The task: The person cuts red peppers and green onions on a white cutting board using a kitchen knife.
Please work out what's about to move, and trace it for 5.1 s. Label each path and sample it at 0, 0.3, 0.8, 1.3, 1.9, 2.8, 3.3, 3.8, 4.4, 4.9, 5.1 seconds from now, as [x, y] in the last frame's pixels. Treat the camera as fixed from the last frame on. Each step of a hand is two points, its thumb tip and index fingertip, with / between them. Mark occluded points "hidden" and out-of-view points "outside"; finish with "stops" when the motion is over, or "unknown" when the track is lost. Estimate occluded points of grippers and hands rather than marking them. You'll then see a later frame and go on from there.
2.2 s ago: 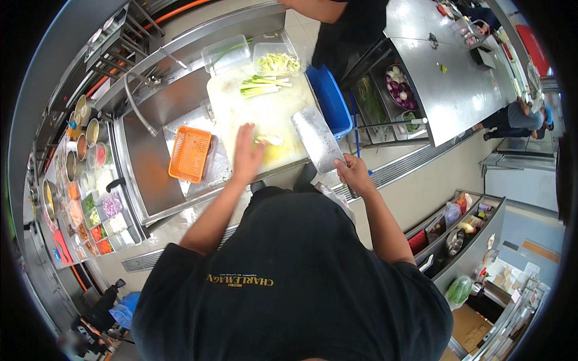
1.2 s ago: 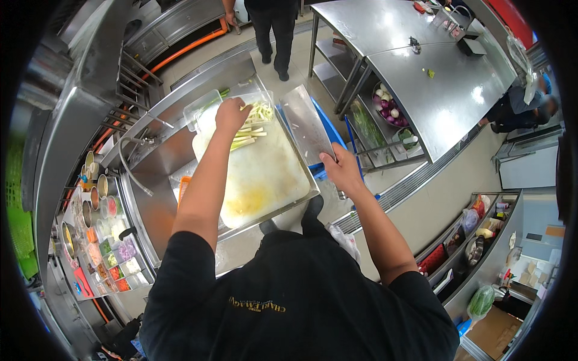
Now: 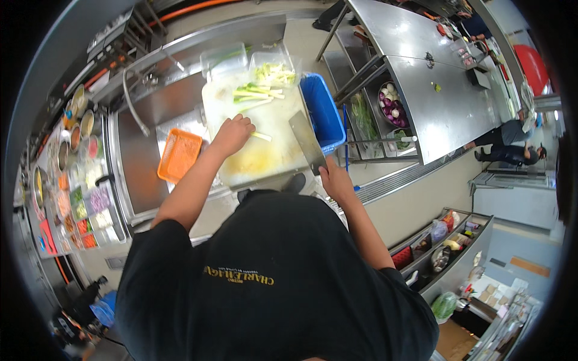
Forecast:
steel cleaver: [307, 142] [274, 140] [244, 128] [245, 128] [243, 130] [240, 134] [230, 131] [283, 104] [283, 136] [248, 132] [248, 132]
green onion stalk: [257, 134] [260, 143] [263, 144] [263, 146] [258, 146] [256, 147] hidden hidden hidden hidden hidden
green onion stalk: hidden hidden hidden hidden hidden hidden hidden hidden [249, 145] [262, 148] [262, 147]
left hand: [246, 133]/[250, 129] [248, 144]/[252, 141] [249, 146]/[255, 139] [250, 148]/[256, 140] [247, 148]/[254, 140] [246, 153]/[250, 147] [245, 154]/[249, 149] [250, 110]/[251, 104] [237, 147]/[240, 144] [249, 150]/[256, 143] [249, 150]/[256, 142]
right hand: [321, 167]/[325, 162] [299, 161]/[305, 158] [280, 149]/[278, 143] [278, 151]/[277, 145] [274, 152]/[272, 145] [271, 152]/[271, 146] [257, 149]/[260, 144] [301, 132]/[308, 128] [299, 157]/[306, 153] [279, 152]/[281, 147] [277, 151]/[277, 146]

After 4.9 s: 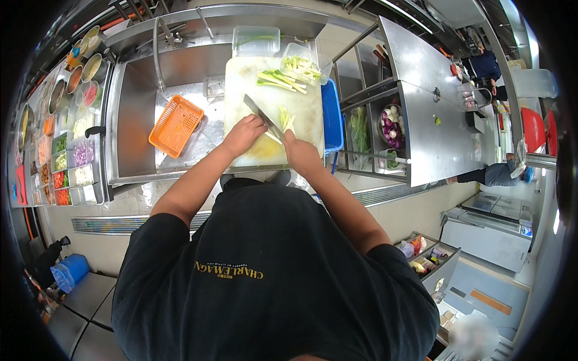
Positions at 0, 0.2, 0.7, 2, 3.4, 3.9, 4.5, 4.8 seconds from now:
steel cleaver: [264, 116] [263, 116] [256, 113] [244, 110] [291, 137] [267, 127] [254, 120] [251, 116]
green onion stalk: hidden hidden hidden hidden [263, 120] [266, 142] stops
left hand: [258, 134]/[265, 130] [257, 135]/[266, 129] [256, 135]/[264, 129] [251, 134]/[254, 129] [249, 118]/[250, 114] [255, 141]/[257, 137] stops
right hand: [290, 144]/[293, 140] [287, 142]/[288, 137] [283, 141]/[283, 136] [267, 133]/[272, 129] [305, 163]/[309, 161] [291, 151]/[296, 147] [280, 146]/[283, 142] [275, 146]/[279, 142]

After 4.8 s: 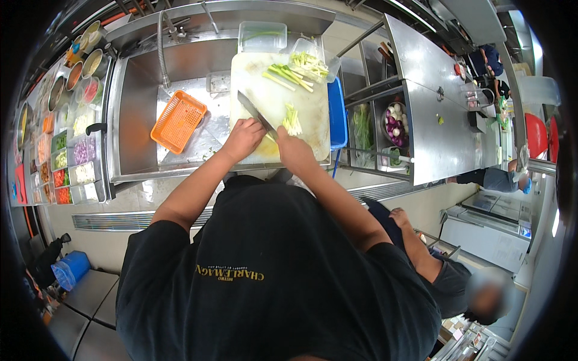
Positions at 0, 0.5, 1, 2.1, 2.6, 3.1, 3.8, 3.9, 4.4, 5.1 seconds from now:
steel cleaver: [257, 113] [254, 110] [261, 119] [250, 111] [301, 92] [313, 124] [320, 141] [339, 137] [311, 134] [325, 64]
left hand: [261, 139]/[264, 134] [258, 136]/[262, 132] [258, 136]/[262, 132] [253, 140]/[257, 136] [267, 119]/[269, 112] [250, 124]/[249, 118] [270, 130]/[277, 111] [268, 128]/[273, 109] [285, 141]/[260, 107] [313, 58]/[303, 50]
right hand: [282, 144]/[285, 139] [275, 140]/[281, 137] [286, 144]/[289, 139] [267, 139]/[273, 136] [307, 124]/[314, 122] [325, 148]/[327, 142] [341, 170]/[345, 167] [342, 172]/[348, 167] [320, 159]/[316, 159] [342, 97]/[344, 99]

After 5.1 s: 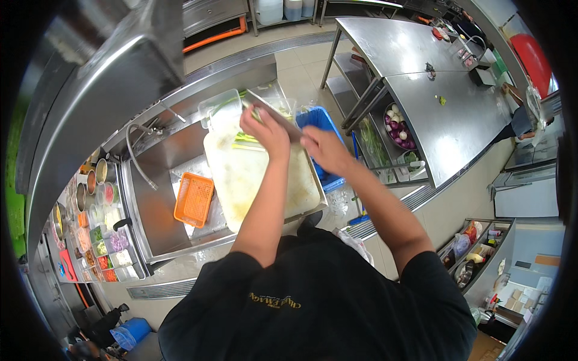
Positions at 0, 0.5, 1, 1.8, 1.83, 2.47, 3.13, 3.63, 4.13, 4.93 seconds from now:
steel cleaver: [274, 116] [286, 95] [333, 110] [307, 193] [305, 191] [262, 181] [250, 177] [247, 176] [240, 174] [235, 179]
green onion stalk: [249, 148] [249, 148] [249, 148] [266, 180] [266, 187] [270, 188] [268, 189] [267, 189] [262, 190] [258, 192]
left hand: [265, 114]/[254, 109] [242, 89]/[243, 87] [238, 128]/[238, 124] [251, 181]/[255, 176] [251, 183]/[255, 178] [254, 191]/[260, 184] [254, 191]/[259, 184] [254, 193]/[258, 186] [251, 197]/[255, 189] [248, 199]/[253, 191]
right hand: [305, 141]/[309, 141] [314, 109]/[316, 106] [357, 144]/[355, 146] [325, 218]/[329, 211] [324, 215]/[328, 208] [290, 195]/[292, 189] [284, 193]/[283, 187] [280, 192]/[278, 186] [266, 189]/[270, 184] [262, 194]/[265, 188]

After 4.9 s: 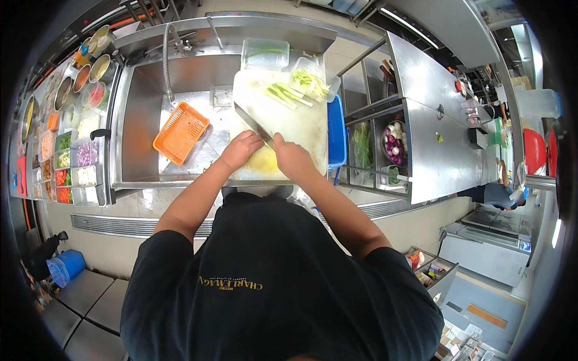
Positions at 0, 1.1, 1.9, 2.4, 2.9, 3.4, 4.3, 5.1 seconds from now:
steel cleaver: [254, 125] [278, 142] [299, 122] [295, 161] [331, 91] [356, 130] [291, 146] [288, 141]
green onion stalk: hidden hidden hidden hidden hidden [281, 102] [280, 150] [276, 155]
left hand: [254, 149]/[262, 143] [274, 151]/[273, 138] [267, 135]/[283, 143] [277, 150]/[263, 129] [316, 74]/[316, 64] [280, 77]/[278, 76] [268, 145]/[273, 144] [262, 148]/[268, 145]
right hand: [275, 149]/[280, 144] [314, 165]/[314, 161] [305, 157]/[305, 157] [303, 184]/[300, 187] [337, 124]/[341, 130] [356, 163]/[355, 167] [308, 173]/[313, 172] [306, 169]/[311, 168]

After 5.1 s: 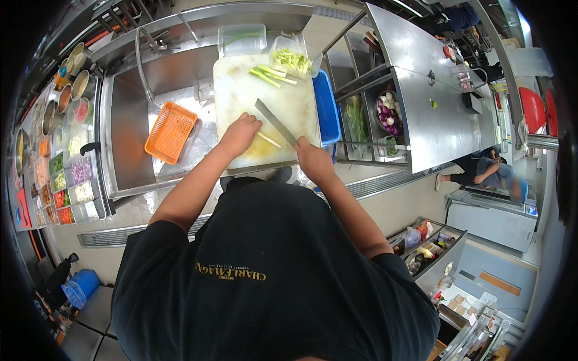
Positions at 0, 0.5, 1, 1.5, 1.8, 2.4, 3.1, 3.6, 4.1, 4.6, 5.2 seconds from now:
steel cleaver: [276, 123] [274, 129] [273, 126] [280, 118] [282, 118] [270, 127] [258, 118] [252, 114] [244, 109] [241, 105] [237, 106]
left hand: [251, 133]/[257, 129] [256, 136]/[259, 136] [244, 143]/[247, 135] [243, 129]/[245, 127] [250, 130]/[249, 130] [253, 130]/[258, 126] [252, 130]/[257, 125] [250, 133]/[256, 127] [247, 135]/[254, 130] [247, 137]/[253, 131] [247, 140]/[251, 135]
right hand: [298, 149]/[303, 147] [297, 153]/[303, 150] [293, 153]/[296, 149] [298, 150]/[300, 138] [301, 144]/[305, 142] [296, 149]/[297, 145] [287, 144]/[287, 138] [277, 140]/[281, 136] [274, 137]/[273, 131] [268, 134]/[267, 128] [258, 134]/[264, 130]

